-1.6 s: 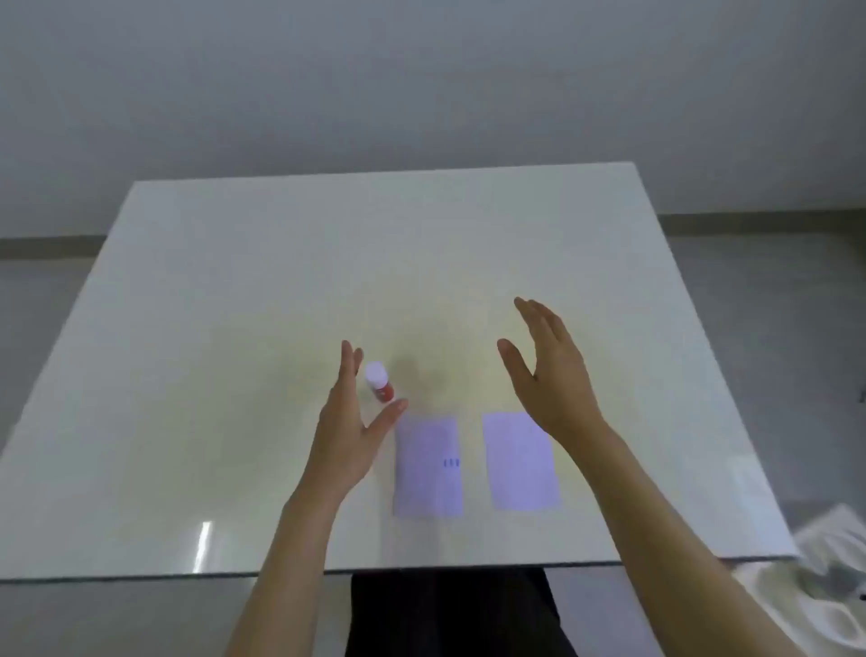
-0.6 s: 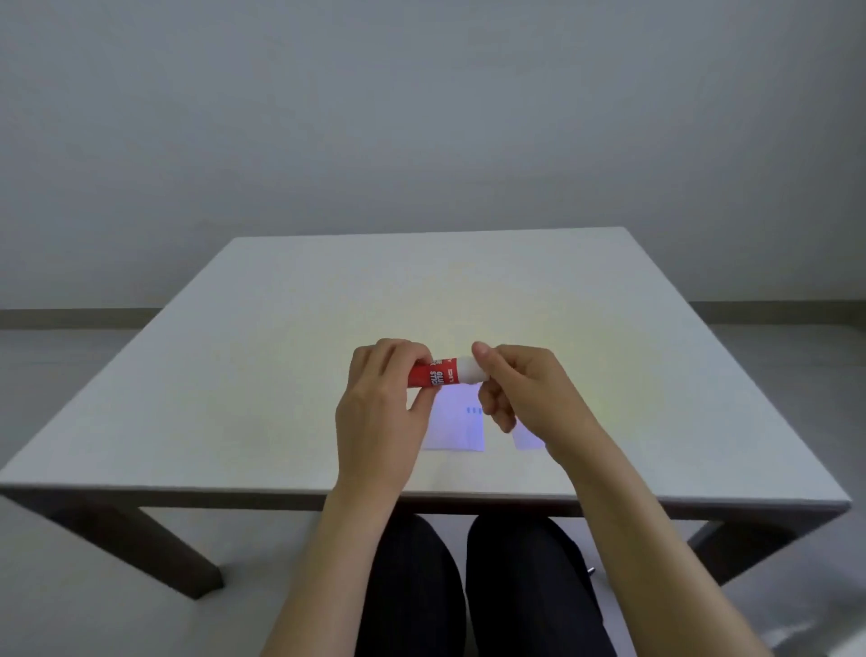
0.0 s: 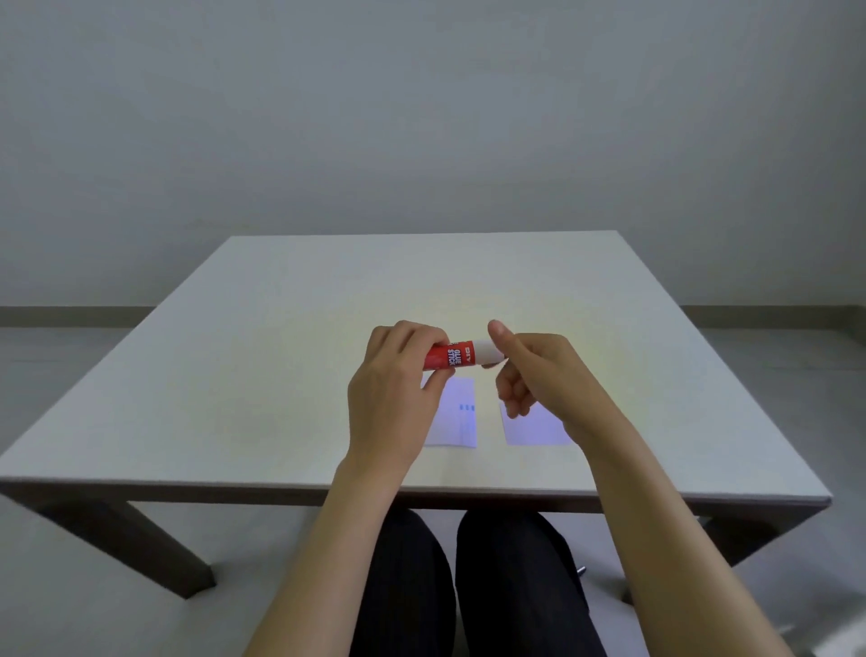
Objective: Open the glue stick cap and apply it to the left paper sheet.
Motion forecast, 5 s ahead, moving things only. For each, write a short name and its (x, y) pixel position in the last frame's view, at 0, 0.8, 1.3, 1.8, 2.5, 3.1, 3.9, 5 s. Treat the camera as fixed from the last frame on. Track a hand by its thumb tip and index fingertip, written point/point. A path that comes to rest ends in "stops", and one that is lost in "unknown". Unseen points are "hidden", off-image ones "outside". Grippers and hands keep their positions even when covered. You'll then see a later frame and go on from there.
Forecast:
red and white glue stick: (445, 356) (435, 363) (411, 356) (425, 330) (453, 329) (458, 329) (464, 338) (443, 404)
small white glue cap: (489, 352) (555, 322) (570, 350) stops
left hand: (446, 367)/(441, 344) (445, 372)/(435, 359) (420, 363)/(424, 362) (436, 325)/(436, 327) (463, 328)/(461, 317) (468, 332)/(469, 319) (474, 341)/(473, 329) (437, 433)/(432, 372)
right hand: (484, 331)/(482, 363) (552, 321)/(552, 313) (579, 355)/(567, 339) (461, 367)/(455, 334) (492, 323)/(474, 367) (493, 328)/(475, 373) (503, 326)/(488, 383) (441, 404)/(437, 403)

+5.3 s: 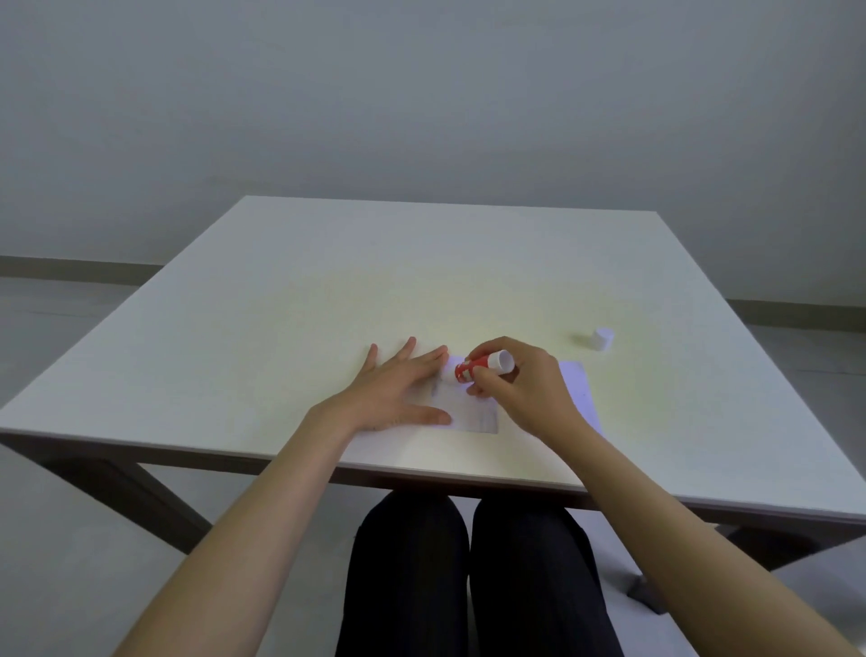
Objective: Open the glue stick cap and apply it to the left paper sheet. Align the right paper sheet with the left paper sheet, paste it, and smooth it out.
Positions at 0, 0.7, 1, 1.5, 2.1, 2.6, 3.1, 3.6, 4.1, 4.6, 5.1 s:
red and white glue stick: (476, 367) (491, 382) (508, 398) (532, 392) (501, 379) (481, 378) (524, 379) (502, 360) (408, 294) stops
white paper sheet with printed text: (465, 398) (465, 398) (465, 398) (465, 398) (465, 398) (465, 398) (465, 398) (465, 398) (466, 391) (463, 400) (489, 351)
left hand: (453, 417)/(449, 348) (452, 417)/(450, 353) (452, 418)/(450, 352) (450, 415)/(450, 352) (450, 417)/(450, 352) (454, 424)/(450, 352) (453, 417)/(449, 347) (510, 346)/(507, 353) (414, 286)/(416, 292) (408, 295)/(412, 299) (395, 312)/(413, 319)
right hand: (473, 370)/(471, 368) (489, 383)/(483, 383) (510, 397)/(499, 395) (546, 391)/(534, 386) (511, 375)/(501, 374) (483, 372)/(479, 369) (538, 379)/(525, 370) (512, 371)/(519, 347) (439, 416)/(437, 384) (416, 461)/(444, 428) (530, 379)/(528, 386)

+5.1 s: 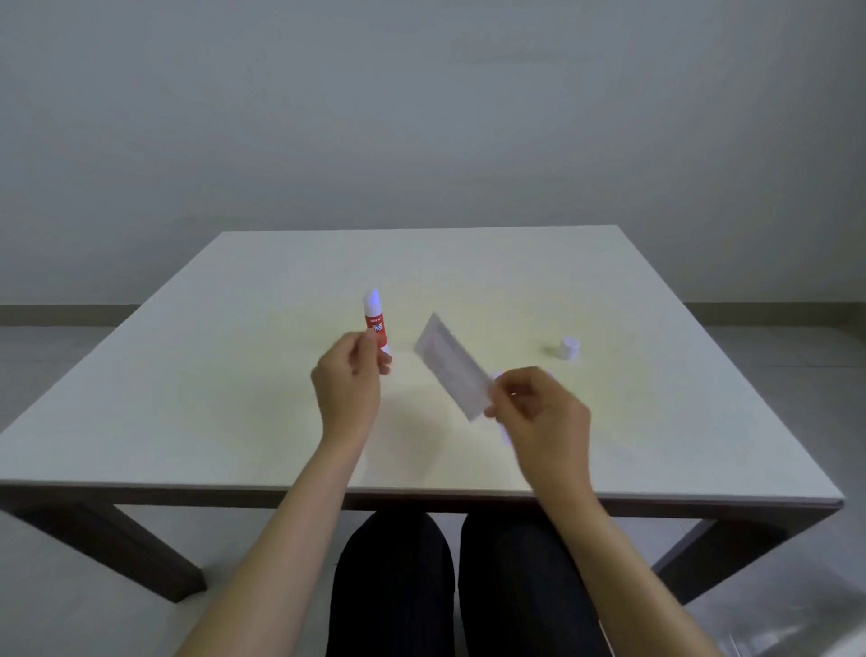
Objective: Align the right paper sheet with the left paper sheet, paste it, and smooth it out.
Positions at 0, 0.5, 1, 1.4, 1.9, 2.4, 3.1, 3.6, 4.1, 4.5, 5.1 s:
white paper sheet with printed text: (455, 366) (531, 378) (532, 398) (532, 401) (513, 407) (476, 404) stops
left hand: (366, 335)/(384, 341) (502, 387)/(490, 376) (506, 406)/(484, 390) (505, 409)/(489, 393) (492, 413)/(495, 377) (458, 424)/(457, 369) (463, 434)/(454, 365) stops
right hand: (497, 390)/(495, 397) (567, 397)/(568, 404) (570, 418)/(572, 428) (579, 425)/(580, 434) (541, 418)/(519, 391) (484, 443)/(461, 405) (476, 388)/(466, 350) (473, 440)/(449, 395) (497, 406)/(482, 363) (502, 400)/(495, 357) (461, 435)/(442, 387)

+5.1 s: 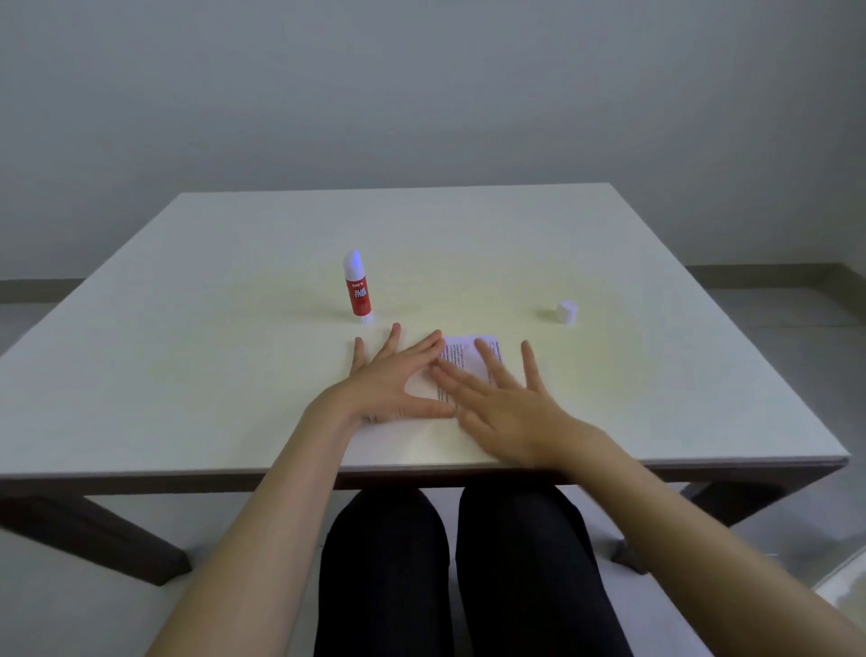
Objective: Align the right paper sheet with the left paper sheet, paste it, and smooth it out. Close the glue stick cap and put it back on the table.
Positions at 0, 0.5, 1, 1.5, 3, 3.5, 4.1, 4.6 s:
red and white glue stick: (357, 287) (357, 287) (357, 287) (357, 287) (429, 287) (431, 293) (432, 303) (453, 321)
small white glue cap: (567, 312) (567, 312) (567, 312) (567, 312) (567, 312) (567, 312) (560, 321) (500, 300)
left hand: (458, 409)/(445, 335) (455, 410)/(443, 334) (458, 409)/(445, 336) (367, 297)/(334, 278) (440, 273)/(447, 279) (442, 277)/(448, 285) (457, 302)/(445, 283) (480, 318)/(469, 295)
right hand: (456, 407)/(434, 356) (488, 364)/(480, 322) (450, 403)/(440, 352) (449, 407)/(457, 332) (443, 327)/(451, 335) (448, 323)/(453, 337) (560, 320)/(554, 302) (499, 310)/(494, 282)

